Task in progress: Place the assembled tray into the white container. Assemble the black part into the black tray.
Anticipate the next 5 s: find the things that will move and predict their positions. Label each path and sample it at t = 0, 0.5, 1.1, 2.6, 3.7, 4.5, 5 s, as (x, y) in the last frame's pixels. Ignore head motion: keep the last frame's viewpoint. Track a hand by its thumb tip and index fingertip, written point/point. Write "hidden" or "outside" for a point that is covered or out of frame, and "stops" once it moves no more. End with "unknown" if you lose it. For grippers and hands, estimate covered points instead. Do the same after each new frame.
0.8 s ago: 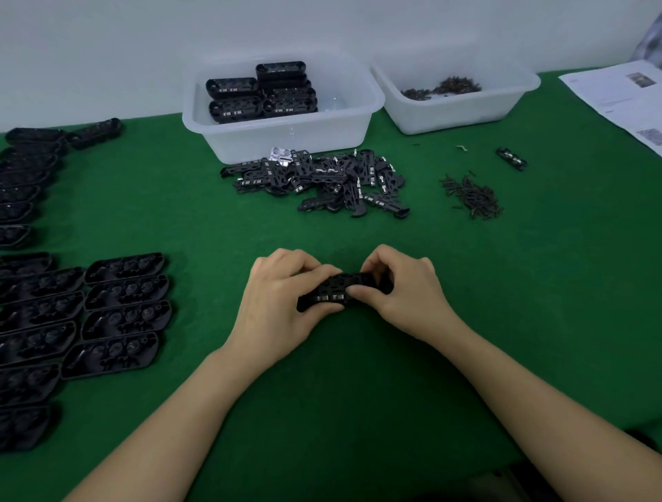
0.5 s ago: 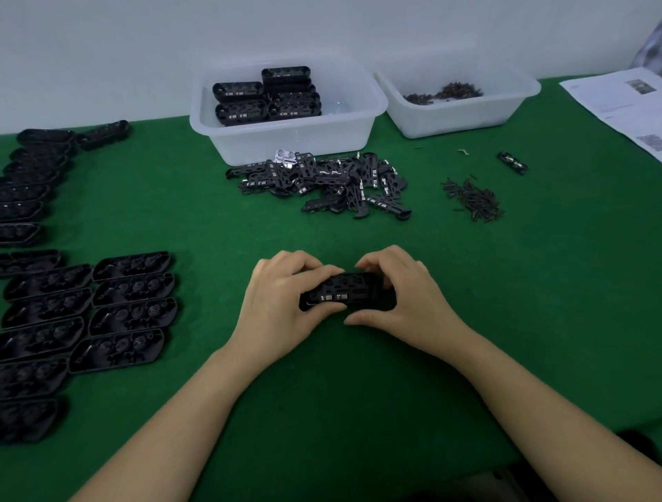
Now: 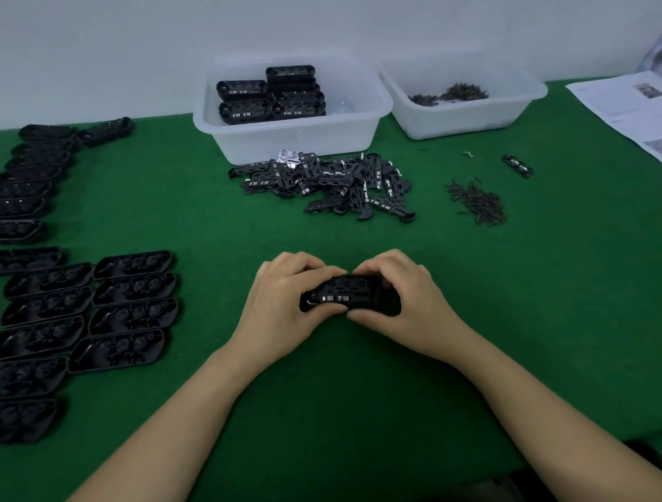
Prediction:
black tray with fitted part: (350, 294) (327, 130) hidden (295, 91) stops
black oblong plastic tray: (107, 130) (107, 130) (107, 130) hidden (376, 307) (393, 309) (386, 308)
left hand: (344, 303)/(344, 268) (269, 232)/(270, 227) unknown
right hand: (347, 309)/(351, 276) (333, 146)/(335, 121) unknown

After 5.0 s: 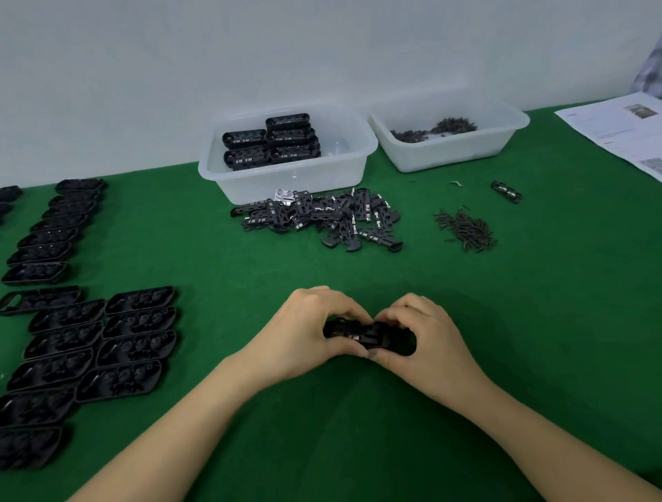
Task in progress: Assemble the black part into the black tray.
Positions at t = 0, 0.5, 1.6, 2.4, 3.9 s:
black oblong plastic tray: (370, 336) (356, 337) stops
left hand: (369, 350)/(371, 321) (344, 353)/(343, 337) (340, 360)/(343, 340) (338, 357)/(342, 343) (332, 351)/(336, 339)
right hand: (361, 352)/(369, 320) (360, 355)/(368, 324) (387, 275)/(389, 275) (362, 336)/(363, 336) (360, 336)/(369, 327)

